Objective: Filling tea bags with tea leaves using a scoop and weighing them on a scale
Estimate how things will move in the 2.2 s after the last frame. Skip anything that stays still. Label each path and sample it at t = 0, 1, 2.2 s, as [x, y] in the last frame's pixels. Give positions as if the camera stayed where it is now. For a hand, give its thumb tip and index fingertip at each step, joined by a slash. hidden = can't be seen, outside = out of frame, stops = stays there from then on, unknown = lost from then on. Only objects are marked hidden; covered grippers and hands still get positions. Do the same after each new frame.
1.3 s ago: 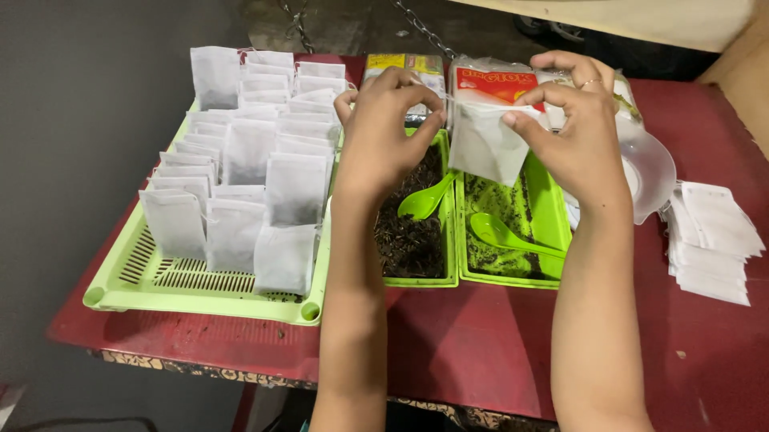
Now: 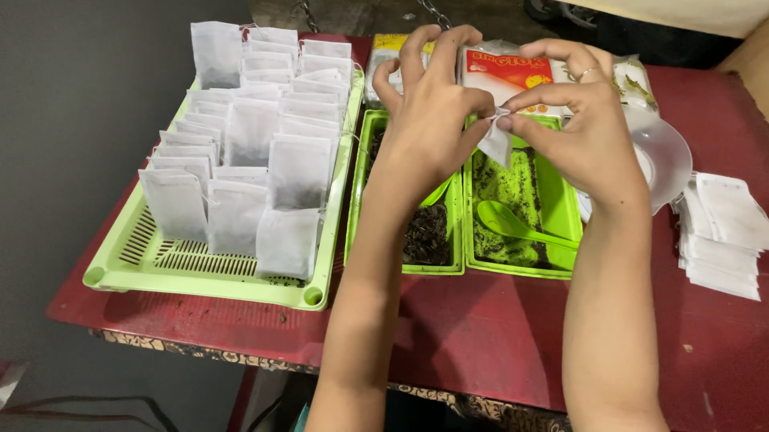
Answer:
empty white drawstring tea bag: [495, 137] [493, 134] [512, 135]
left hand: [487, 126]/[483, 134] [533, 146]/[510, 93] [482, 184]/[472, 171]
right hand: [499, 117]/[504, 110] [520, 105]/[516, 94] [550, 77]/[556, 68]

